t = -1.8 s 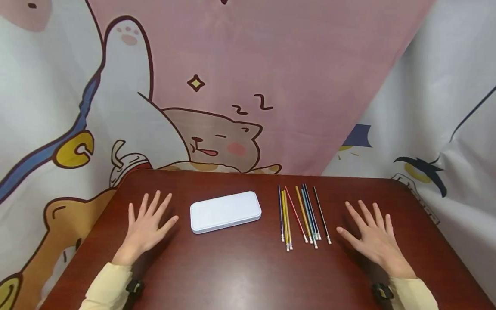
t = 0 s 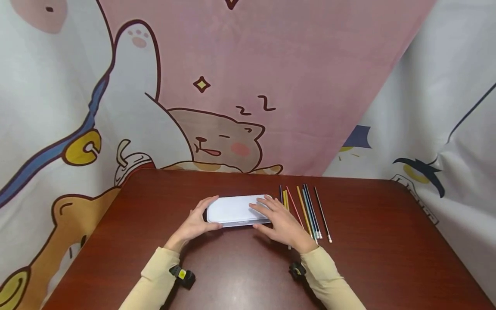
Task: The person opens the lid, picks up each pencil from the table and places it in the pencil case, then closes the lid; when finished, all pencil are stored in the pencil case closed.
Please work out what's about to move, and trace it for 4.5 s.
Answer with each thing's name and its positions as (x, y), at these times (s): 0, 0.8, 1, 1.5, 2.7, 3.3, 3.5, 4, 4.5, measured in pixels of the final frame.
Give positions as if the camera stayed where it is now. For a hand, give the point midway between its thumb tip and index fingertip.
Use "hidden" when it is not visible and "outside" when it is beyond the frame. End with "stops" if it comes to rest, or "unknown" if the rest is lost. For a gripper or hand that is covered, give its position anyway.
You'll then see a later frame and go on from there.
white hinged pencil case: (239, 211) (240, 204) (238, 205) (238, 205) (239, 206) (240, 204) (240, 202) (242, 196) (242, 194)
left hand: (225, 211) (223, 204) (223, 203) (223, 202) (223, 203) (219, 201) stops
right hand: (257, 217) (248, 208) (249, 206) (249, 205) (254, 203) (275, 189) (278, 185) (279, 177) (278, 175)

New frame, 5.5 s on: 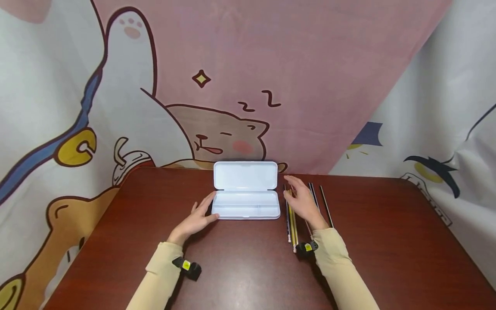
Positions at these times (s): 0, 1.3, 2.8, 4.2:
black pencil: (328, 212) (329, 214) (329, 210) (285, 202)
right hand: (291, 184) (337, 221) (341, 215) (305, 208)

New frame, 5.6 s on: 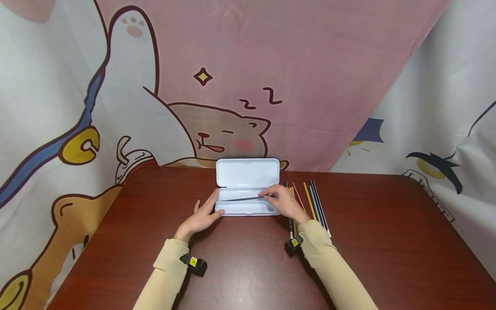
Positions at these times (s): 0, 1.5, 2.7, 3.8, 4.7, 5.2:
black and silver striped pencil: (322, 208) (322, 208) (322, 208) (319, 207) (322, 205) (314, 200)
right hand: (267, 197) (289, 196) (329, 207) stops

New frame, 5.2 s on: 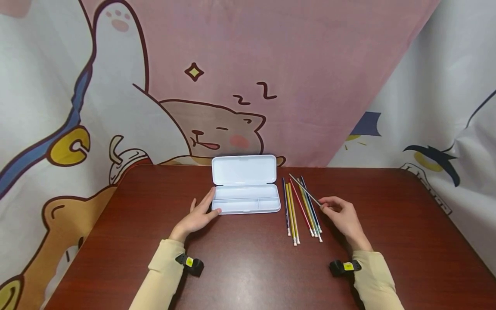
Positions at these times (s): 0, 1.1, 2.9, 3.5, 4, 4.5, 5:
black and silver striped pencil: (312, 196) (286, 197) (245, 198) (247, 193) stops
right hand: (327, 205) (304, 203) (265, 199) (280, 196) (293, 200) (310, 204) (322, 207)

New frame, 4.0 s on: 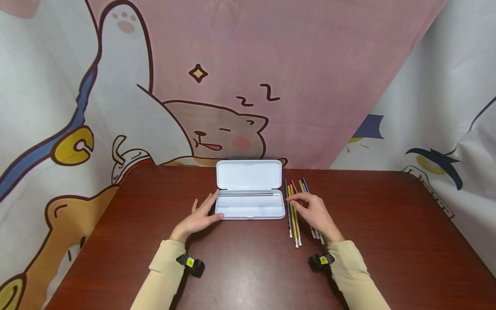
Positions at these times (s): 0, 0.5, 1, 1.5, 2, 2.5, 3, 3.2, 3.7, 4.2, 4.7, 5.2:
dark blue pencil: (313, 205) (313, 205) (313, 205) (313, 206) (311, 204) (311, 202) (313, 200) (313, 200) (310, 194) (300, 195) (288, 197) (277, 197)
right hand: (295, 201) (312, 206) (324, 209) (322, 212) (321, 211) (324, 211) (327, 209) (327, 209) (326, 205) (317, 204) (307, 204) (296, 202)

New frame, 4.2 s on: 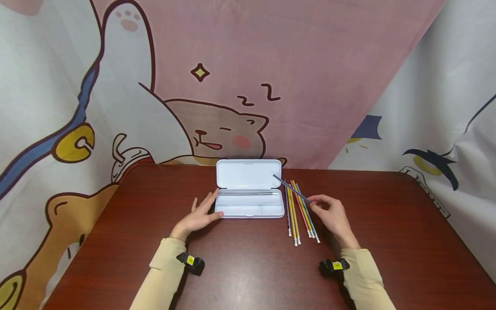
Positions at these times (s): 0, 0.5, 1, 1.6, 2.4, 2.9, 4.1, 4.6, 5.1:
dark blue pencil: (299, 194) (287, 196) (276, 196) (263, 195) (252, 199) stops
right hand: (316, 203) (306, 203) (295, 201) (283, 199) (271, 198) (267, 197) (292, 200) (302, 205) (312, 208)

